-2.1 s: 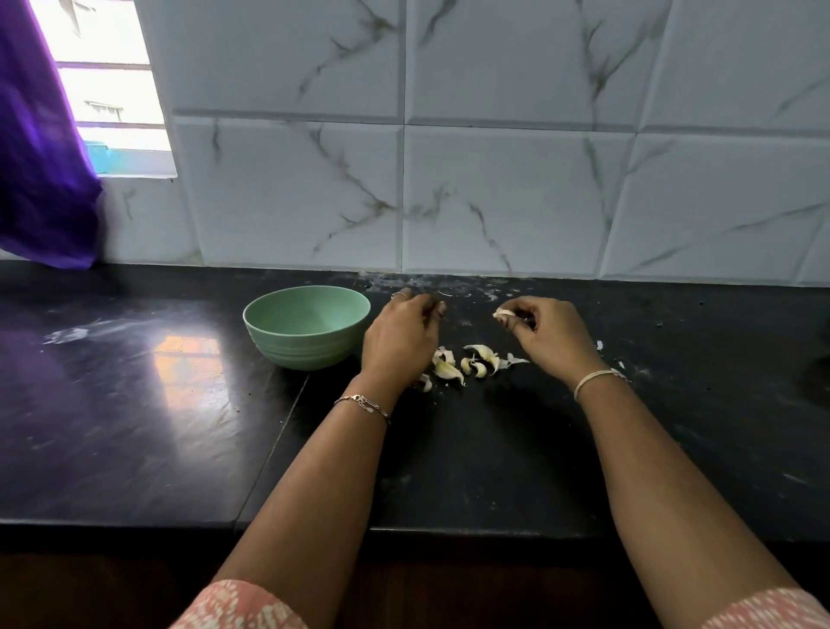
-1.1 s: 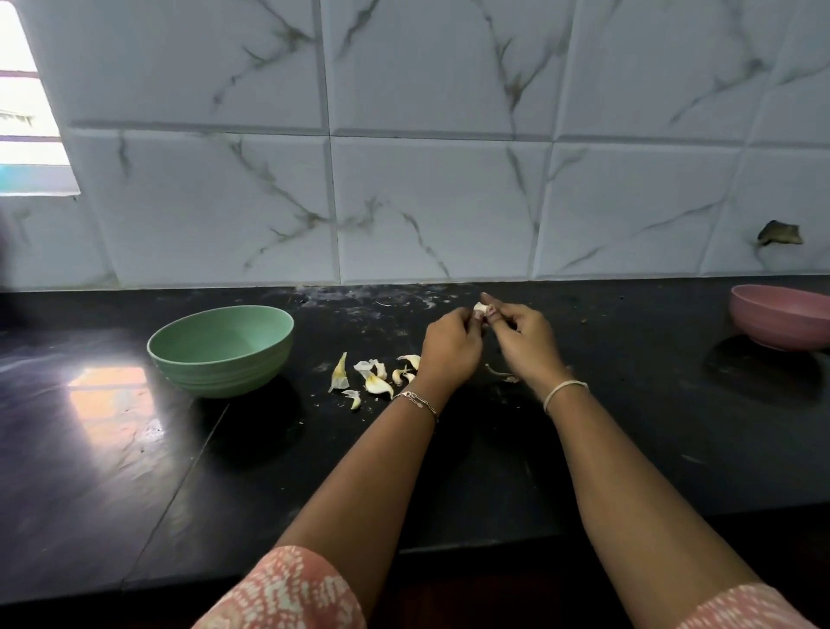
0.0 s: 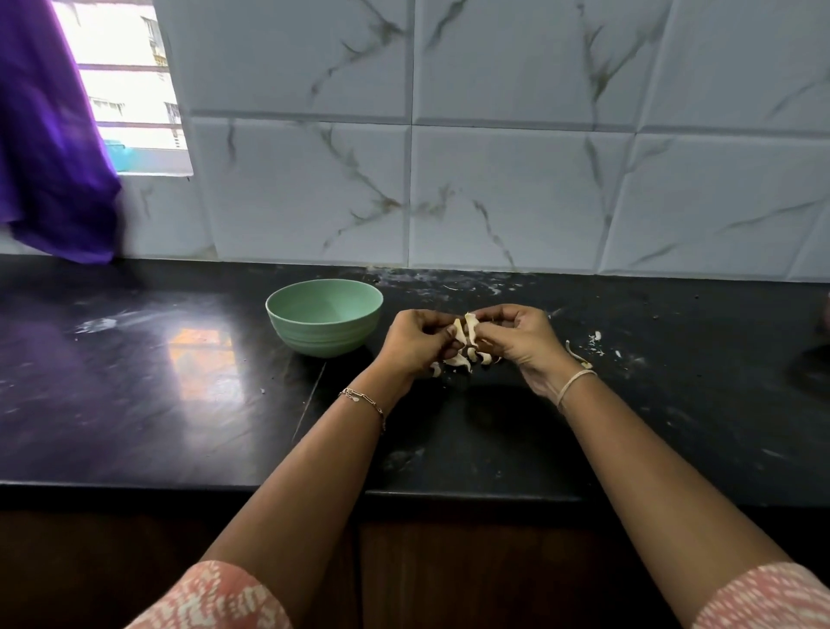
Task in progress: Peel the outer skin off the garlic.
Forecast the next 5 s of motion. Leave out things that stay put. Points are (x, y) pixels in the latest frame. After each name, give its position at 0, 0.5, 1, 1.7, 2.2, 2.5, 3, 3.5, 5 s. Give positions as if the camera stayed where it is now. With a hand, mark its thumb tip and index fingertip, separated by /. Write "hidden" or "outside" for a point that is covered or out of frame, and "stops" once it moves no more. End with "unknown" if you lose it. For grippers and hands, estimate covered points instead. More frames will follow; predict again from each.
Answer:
garlic clove: (469, 324) (515, 341) (484, 367) (466, 373) (483, 369) (474, 332) (482, 382) (496, 343) (483, 358)
left hand: (449, 331)/(461, 326) (428, 344)/(424, 340) (413, 361)/(412, 352) (450, 366)/(455, 362) (414, 340)/(423, 335) (408, 325)/(409, 318) (367, 337)/(374, 303) (454, 369)/(408, 330) (476, 380)/(471, 359)
right hand: (472, 330)/(470, 320) (491, 340)/(497, 339) (481, 369)/(480, 358) (471, 375)/(471, 374) (482, 356)/(483, 354) (479, 332)/(480, 332) (482, 381)/(488, 381) (494, 339)/(500, 343) (485, 354)/(488, 355)

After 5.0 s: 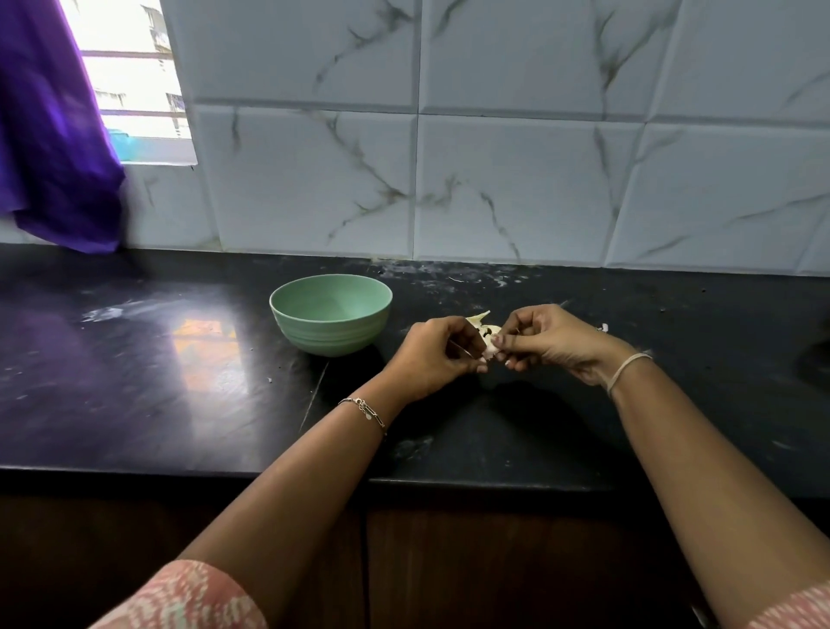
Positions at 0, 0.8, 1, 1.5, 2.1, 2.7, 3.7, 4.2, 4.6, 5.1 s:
garlic clove: (490, 349) (509, 377) (509, 377) (504, 376) (488, 347) (515, 298) (480, 381) (471, 327) (468, 327) (463, 326)
left hand: (483, 370)/(478, 349) (469, 356)/(475, 347) (498, 365)/(497, 346) (493, 366)/(494, 358) (484, 339)/(483, 335) (466, 322)/(451, 334) (445, 342)/(453, 326) (454, 353)/(460, 326) (470, 333)/(456, 318) (464, 334)/(457, 332)
right hand: (493, 345)/(496, 346) (505, 344)/(515, 354) (520, 315)/(540, 348) (500, 348)/(510, 369) (493, 349)/(493, 353) (520, 297)/(518, 301) (480, 386)/(490, 390) (467, 328)/(473, 344) (466, 326)/(463, 338) (459, 325)/(463, 329)

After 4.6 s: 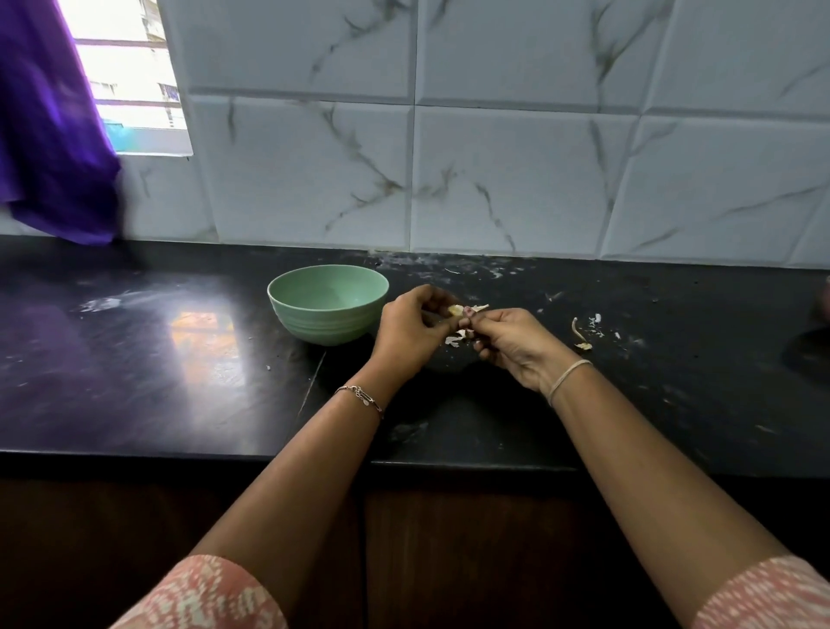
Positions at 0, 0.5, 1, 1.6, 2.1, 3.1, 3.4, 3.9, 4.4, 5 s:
garlic clove: (463, 316) (458, 315) (457, 313) (458, 319) (458, 317) (463, 327) (467, 325) (466, 325) (475, 326) (477, 329)
left hand: (466, 322)/(452, 307) (460, 323)/(453, 321) (461, 322)/(458, 316) (455, 323)/(463, 314) (460, 322)/(455, 315) (459, 328)/(468, 323) (463, 327)/(474, 320) (466, 327)/(470, 324) (468, 328)/(464, 324) (475, 339)/(473, 330)
right hand: (461, 315)/(458, 327) (454, 314)/(458, 318) (467, 320)/(470, 322) (509, 325)/(499, 322) (466, 326)/(468, 324) (514, 306)/(510, 305) (557, 318)/(565, 325) (574, 323)/(584, 323) (479, 334)/(474, 320) (494, 324)/(486, 324)

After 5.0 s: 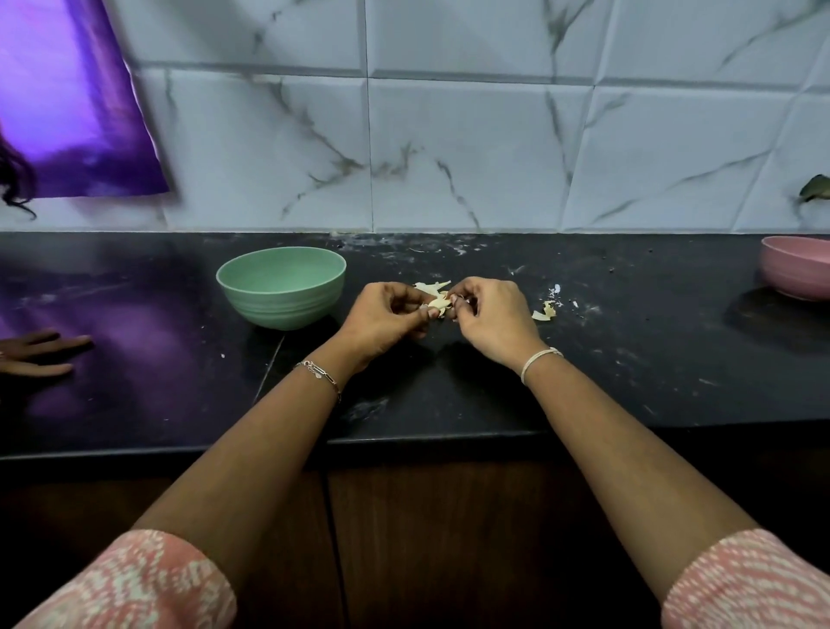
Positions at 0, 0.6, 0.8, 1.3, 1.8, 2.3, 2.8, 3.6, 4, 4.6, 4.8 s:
garlic clove: (437, 305) (435, 306) (432, 303) (434, 305) (435, 306) (437, 304) (436, 301) (437, 297) (418, 267) hidden hidden
left hand: (435, 314)/(434, 306) (424, 307)/(437, 296) (421, 307)/(424, 293) (436, 319)/(429, 297) (435, 320)/(439, 302) (427, 310)/(433, 301) (429, 299)/(425, 288) (430, 298)/(437, 295) (410, 265)/(419, 250) (310, 252)/(302, 249) (352, 234)/(352, 230)
right hand: (454, 298)/(446, 300) (454, 303)/(444, 309) (447, 308)/(441, 309) (455, 301)/(448, 301) (547, 300)/(543, 292) (496, 277)/(485, 274) (440, 313)/(447, 299) (544, 284)/(532, 275) (491, 289)/(479, 268) (431, 299)/(421, 294) (405, 285)/(398, 280)

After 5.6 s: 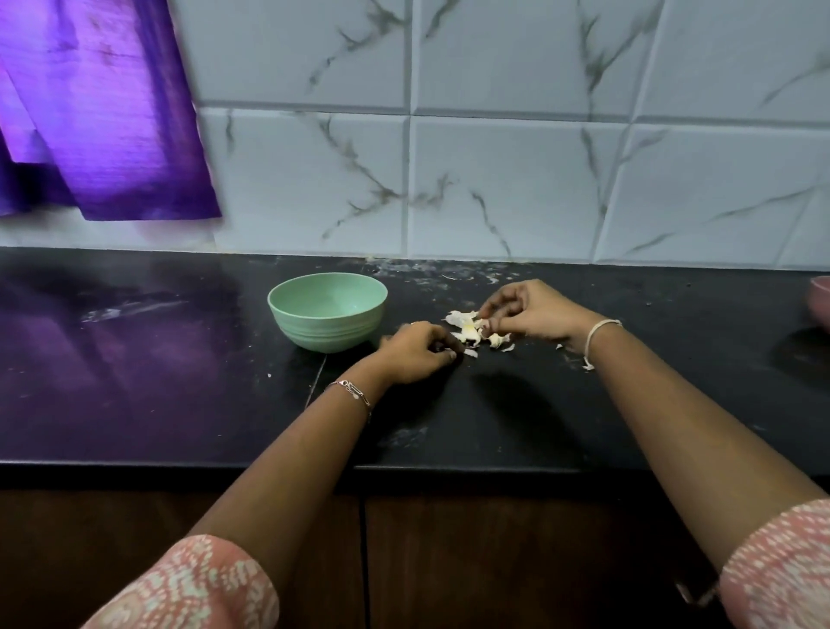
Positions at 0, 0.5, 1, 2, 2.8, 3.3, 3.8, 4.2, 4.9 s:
garlic clove: (481, 324) (482, 294) (471, 361) (458, 315) (459, 318) (454, 311) (457, 314) (455, 306) (489, 308)
left hand: (464, 357)/(468, 357) (432, 331)/(443, 325) (433, 338)/(442, 326) (446, 325)/(448, 315) (455, 327)/(455, 323) (454, 316)/(455, 310) (456, 317)/(457, 312) (457, 310)/(456, 306) (487, 313)/(489, 310)
right hand: (484, 327)/(480, 320) (482, 292)/(487, 294) (472, 361)/(482, 365) (464, 305)/(467, 311) (459, 323)/(463, 321) (468, 322)/(471, 323) (467, 310)/(464, 313) (504, 314)/(506, 320) (519, 328)/(510, 325)

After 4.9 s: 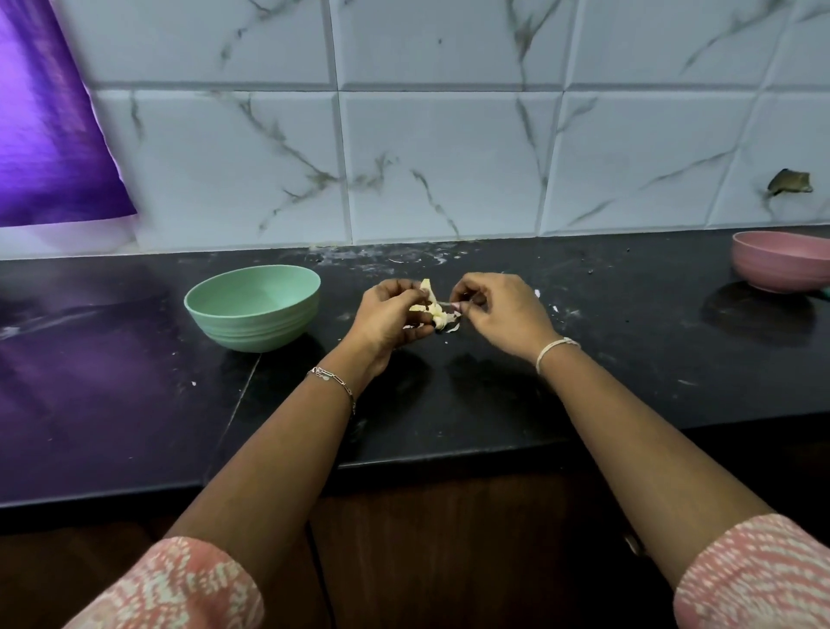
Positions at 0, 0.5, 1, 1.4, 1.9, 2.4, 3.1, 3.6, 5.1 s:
garlic clove: (427, 289) (429, 299) (426, 298) (412, 288) (414, 294) (417, 292) (428, 299) (434, 306) (435, 305)
left hand: (425, 294)/(427, 292) (426, 297)/(426, 288) (426, 287)/(432, 291) (418, 291)/(418, 292) (420, 292)/(428, 288) (416, 293)/(417, 296) (421, 305)/(428, 306) (431, 314)/(432, 302) (435, 308)/(430, 302)
right hand: (460, 307)/(451, 305) (519, 305)/(527, 303) (480, 296)/(485, 285) (421, 303)/(419, 294) (423, 304)/(423, 303) (424, 298)/(423, 300) (488, 280)/(487, 278) (521, 299)/(518, 296) (447, 308)/(439, 308)

